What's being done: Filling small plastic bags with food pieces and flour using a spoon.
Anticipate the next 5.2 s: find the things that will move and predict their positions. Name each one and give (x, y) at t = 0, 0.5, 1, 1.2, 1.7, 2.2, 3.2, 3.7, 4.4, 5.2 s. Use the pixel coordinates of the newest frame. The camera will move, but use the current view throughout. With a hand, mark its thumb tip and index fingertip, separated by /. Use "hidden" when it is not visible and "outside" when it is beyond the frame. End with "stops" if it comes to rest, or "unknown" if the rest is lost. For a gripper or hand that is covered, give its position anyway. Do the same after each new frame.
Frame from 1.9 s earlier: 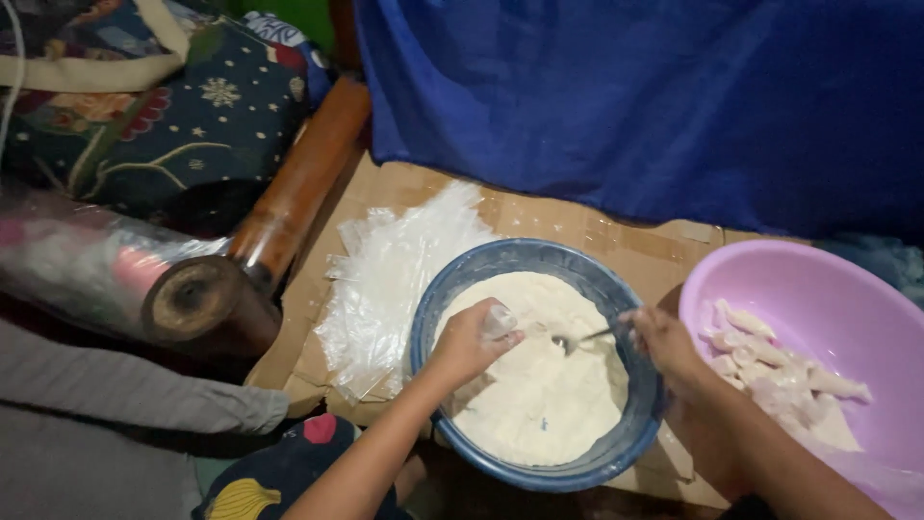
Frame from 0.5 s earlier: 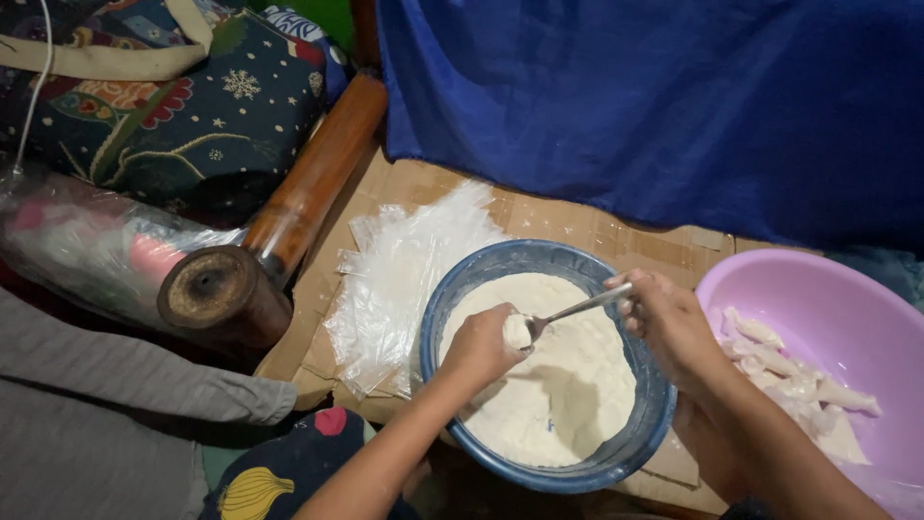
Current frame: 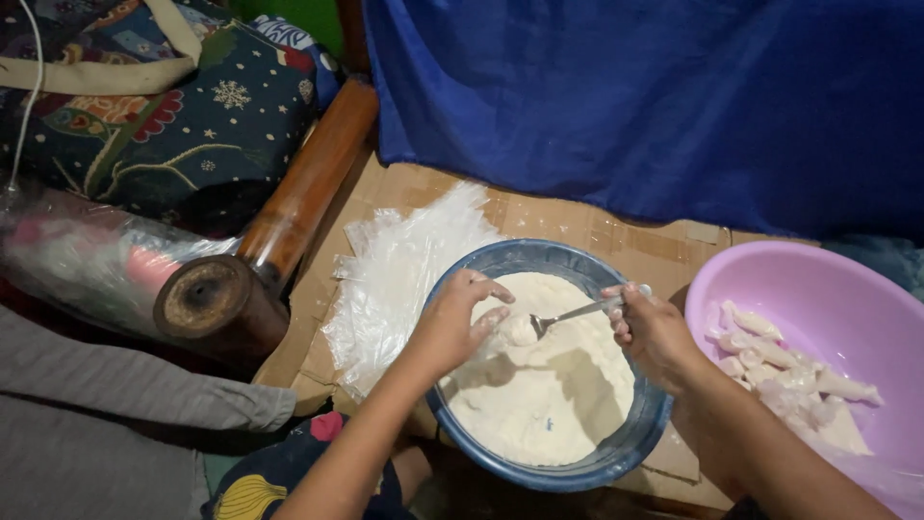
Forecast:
metal spoon: (577, 312) (572, 314) (593, 308) (592, 283) (610, 262) (590, 316) (586, 294) (573, 302) (621, 328) (732, 446)
small clear plastic bag: (511, 332) (517, 347) (558, 342) (551, 331) (528, 325) (523, 325) (544, 345) (538, 347) (519, 322) (536, 327)
left hand: (509, 322)/(512, 302) (518, 338)/(516, 337) (564, 331)/(554, 336) (538, 321)/(539, 317) (523, 295)/(524, 300) (523, 295)/(522, 306) (543, 319)/(542, 325) (539, 316)/(541, 323) (531, 281)/(523, 285) (544, 306)/(540, 298)
right hand: (631, 285)/(605, 289) (623, 282)/(598, 292) (601, 267)/(610, 278) (612, 236)/(621, 249) (657, 223)/(662, 237) (644, 290)/(627, 298) (620, 240)/(626, 265) (602, 253)/(617, 259) (627, 277)/(639, 288) (528, 361)/(533, 341)

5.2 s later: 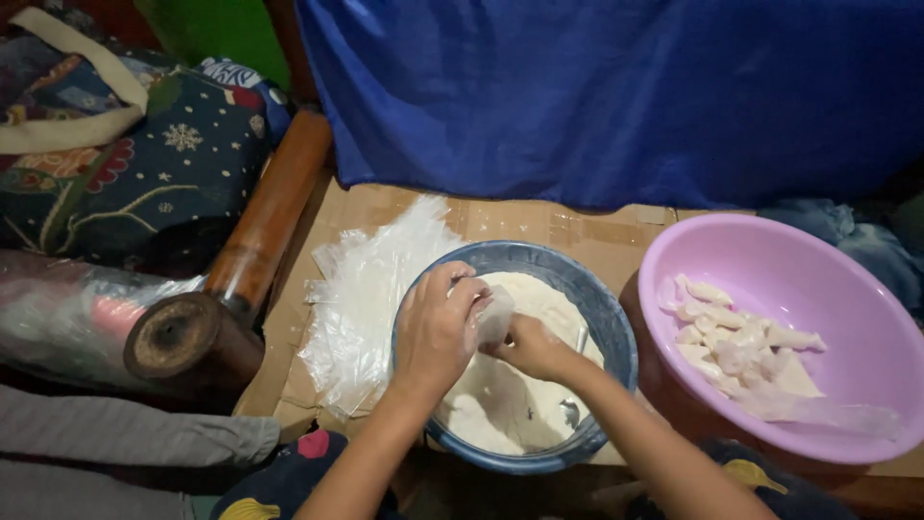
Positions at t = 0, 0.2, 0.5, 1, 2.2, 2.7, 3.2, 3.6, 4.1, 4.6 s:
small clear plastic bag: (491, 319) (503, 320) (506, 342) (510, 359) (473, 325) (491, 345) (437, 340) (448, 345) (475, 352) (501, 326)
left hand: (488, 297)/(484, 290) (474, 314)/(475, 295) (507, 362)/(509, 371) (506, 389)/(502, 375) (472, 299)/(460, 277) (574, 364)/(567, 322) (460, 274)/(505, 266) (537, 377)/(539, 353) (461, 339)/(464, 334) (514, 364)/(507, 330)
right hand: (491, 354)/(495, 335) (494, 329)/(495, 329) (562, 310)/(560, 297) (539, 332)/(540, 329) (474, 339)/(455, 280) (526, 370)/(521, 338) (506, 335)/(526, 311) (644, 251)/(600, 217) (502, 369)/(497, 315) (519, 345)/(507, 345)

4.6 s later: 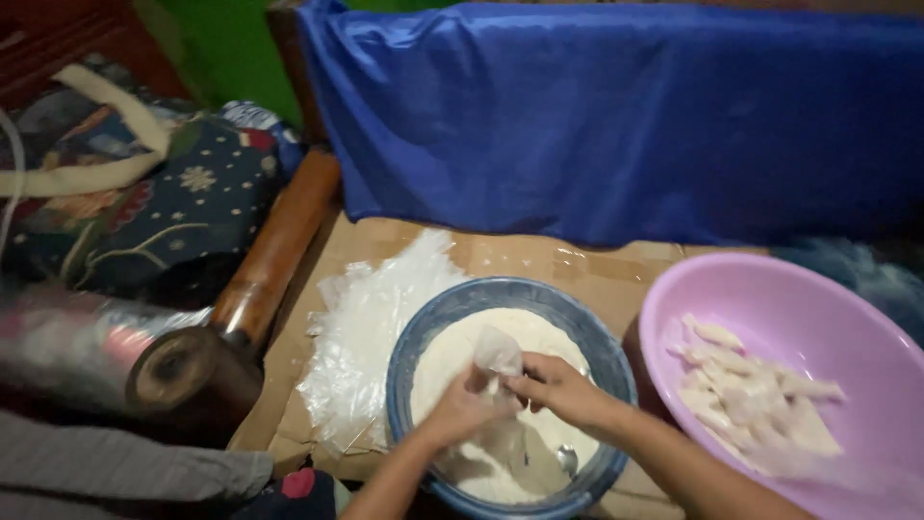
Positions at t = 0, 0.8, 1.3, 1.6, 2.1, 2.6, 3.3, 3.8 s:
small clear plastic bag: (495, 367) (506, 413) (509, 365) (517, 392) (522, 399) (531, 383) (529, 413) (521, 413)
left hand: (508, 406)/(503, 371) (508, 410)/(490, 403) (508, 343)/(510, 334) (513, 398)/(513, 388) (520, 389)/(513, 370) (525, 387)/(528, 370) (521, 403)/(537, 405) (511, 392)/(512, 397)
right hand: (512, 387)/(501, 386) (525, 399)/(530, 388) (519, 391)/(509, 401) (532, 385)/(518, 377) (529, 368)/(522, 357) (536, 398)/(538, 387) (536, 406)/(532, 398) (523, 399)/(529, 393)

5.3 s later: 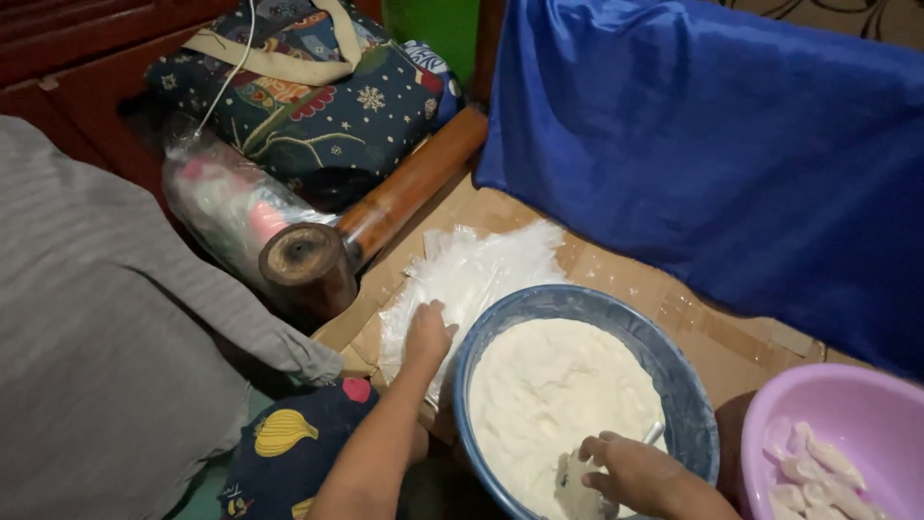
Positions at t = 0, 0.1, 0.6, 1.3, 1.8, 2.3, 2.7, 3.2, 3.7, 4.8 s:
small clear plastic bag: hidden hidden (409, 290) (535, 394) (563, 347) (569, 382) (568, 373) (566, 370) (567, 367) (493, 337)
left hand: (453, 326)/(441, 311) (448, 323)/(443, 319) (443, 259)/(448, 254) (527, 355)/(544, 354) (517, 301)/(510, 277) (572, 429)/(586, 385) (558, 394)/(560, 388) (553, 382)/(554, 380) (552, 390)/(555, 379) (516, 373)/(516, 368)
right hand: (592, 478)/(585, 462) (593, 477)/(586, 461) (594, 472)/(590, 456) (580, 417)/(570, 414) (568, 391)/(561, 381) (581, 403)/(577, 371) (573, 392)/(576, 355) (582, 394)/(584, 357) (574, 390)/(577, 366) (662, 437)/(664, 430)

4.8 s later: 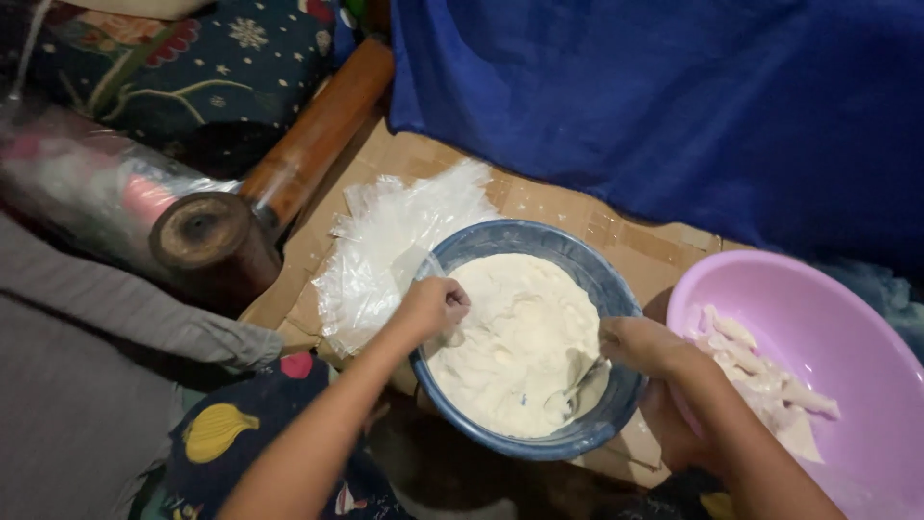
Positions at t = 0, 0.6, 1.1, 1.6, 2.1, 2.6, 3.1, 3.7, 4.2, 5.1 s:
metal spoon: (586, 377) (577, 338) (573, 312) (580, 311) (554, 327) (571, 353) (566, 317) (560, 323) (533, 353) (615, 300)
small clear plastic bag: (436, 283) (436, 290) (445, 292) (444, 315) (444, 319) (437, 316) (503, 344) (527, 342) (522, 348) (528, 333)
left hand: (464, 315)/(463, 310) (480, 322)/(482, 318) (497, 326)/(498, 311) (526, 329)/(523, 318) (511, 342)/(512, 333) (476, 336)/(478, 326) (497, 331)/(498, 322) (521, 343)/(522, 336) (524, 341)/(519, 335) (524, 331)/(519, 325)
right hand: (601, 350)/(602, 344) (603, 309)/(594, 328) (614, 288)/(596, 293) (601, 284)/(592, 297) (572, 304)/(562, 312) (596, 324)/(588, 336) (606, 293)/(592, 298) (582, 303)/(574, 308) (538, 340)/(543, 328) (653, 277)/(639, 279)

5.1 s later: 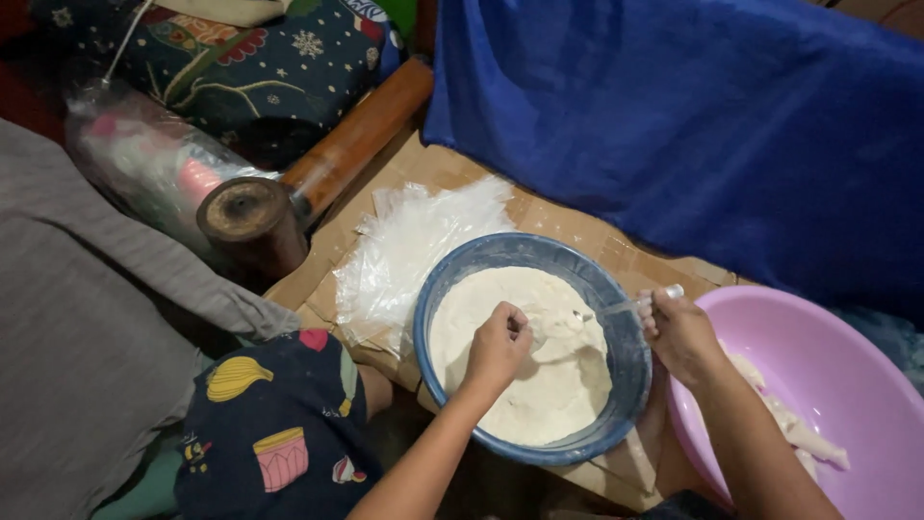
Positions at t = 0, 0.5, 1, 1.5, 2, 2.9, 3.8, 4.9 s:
metal spoon: (616, 308) (584, 314) (579, 310) (587, 360) (602, 313) (602, 324) (608, 302) (572, 395)
small clear plastic bag: (531, 335) (544, 339) (534, 345) (516, 328) (525, 336) (526, 337) (530, 335) (556, 301)
left hand: (528, 333)/(524, 327) (539, 340)/(534, 335) (524, 338)/(521, 334) (519, 323)/(513, 318) (521, 334)/(515, 326) (525, 331)/(519, 326) (526, 332)/(521, 323) (550, 292)/(539, 287)
right hand: (656, 291)/(643, 293) (613, 285)/(608, 304) (599, 290)/(600, 305) (608, 329)/(612, 349) (646, 290)/(634, 294) (611, 302)/(622, 315) (652, 279)/(631, 284) (567, 337)/(580, 298)

